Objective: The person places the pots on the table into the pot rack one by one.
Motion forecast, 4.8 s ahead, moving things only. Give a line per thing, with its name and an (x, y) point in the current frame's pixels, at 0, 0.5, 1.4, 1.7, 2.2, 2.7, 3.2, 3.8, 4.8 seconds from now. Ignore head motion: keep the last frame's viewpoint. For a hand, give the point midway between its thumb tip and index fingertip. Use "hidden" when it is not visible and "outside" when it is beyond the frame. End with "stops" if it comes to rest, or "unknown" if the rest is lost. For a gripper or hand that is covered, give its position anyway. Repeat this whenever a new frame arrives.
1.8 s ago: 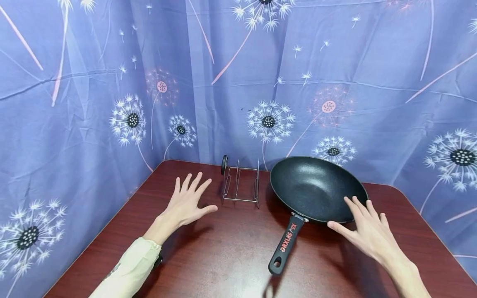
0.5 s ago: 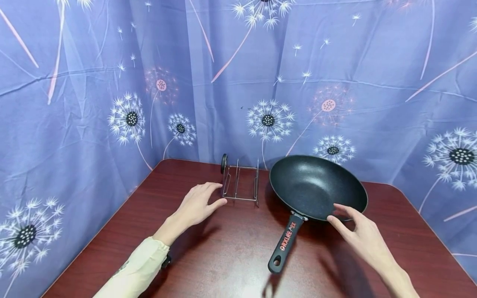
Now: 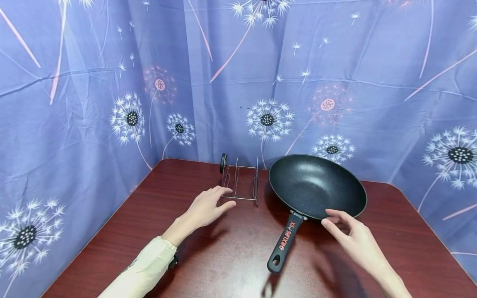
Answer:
left hand: (236, 197) (252, 203) (271, 207) (278, 208) (288, 212) (297, 216) (297, 216) (303, 219) (309, 226)
right hand: (326, 215) (317, 222) (307, 230) (302, 235) (294, 240) (287, 242) (282, 240) stops

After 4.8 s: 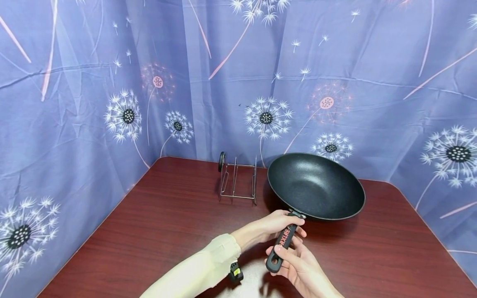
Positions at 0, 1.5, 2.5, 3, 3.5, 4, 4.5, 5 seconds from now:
black wok with long handle: (314, 190) (314, 190) (316, 172) (309, 155) (306, 149) (303, 138) (300, 131) (295, 126)
left hand: (308, 225) (308, 223) (308, 219) (309, 208) (315, 201) (315, 190) (310, 180) (304, 178)
right hand: (278, 241) (279, 241) (280, 245) (289, 234) (298, 228) (299, 220) (303, 217) (303, 214)

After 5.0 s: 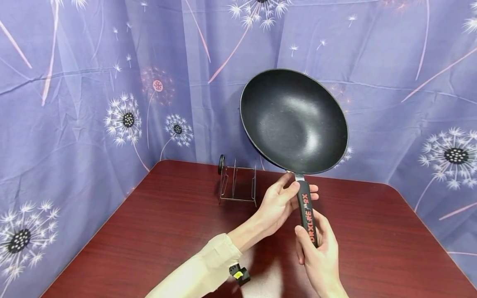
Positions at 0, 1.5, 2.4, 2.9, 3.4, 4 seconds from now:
black wok with long handle: (293, 128) (266, 113) (248, 111) (241, 114) (237, 113) (234, 118)
left hand: (303, 180) (276, 169) (261, 168) (253, 169) (248, 169) (243, 172)
right hand: (302, 216) (281, 216) (266, 214) (258, 214) (252, 216) (246, 217)

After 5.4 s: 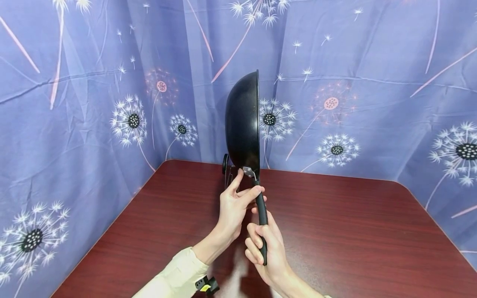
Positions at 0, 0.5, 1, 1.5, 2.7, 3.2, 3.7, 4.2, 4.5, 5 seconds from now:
black wok with long handle: (244, 128) (248, 130) (251, 132) (254, 134) (264, 148) (265, 153) (268, 155) stops
left hand: (253, 176) (255, 177) (256, 179) (258, 181) (263, 190) (264, 192) (266, 195) (266, 196) stops
right hand: (256, 220) (255, 221) (255, 223) (256, 224) (259, 232) (260, 233) (260, 235) stops

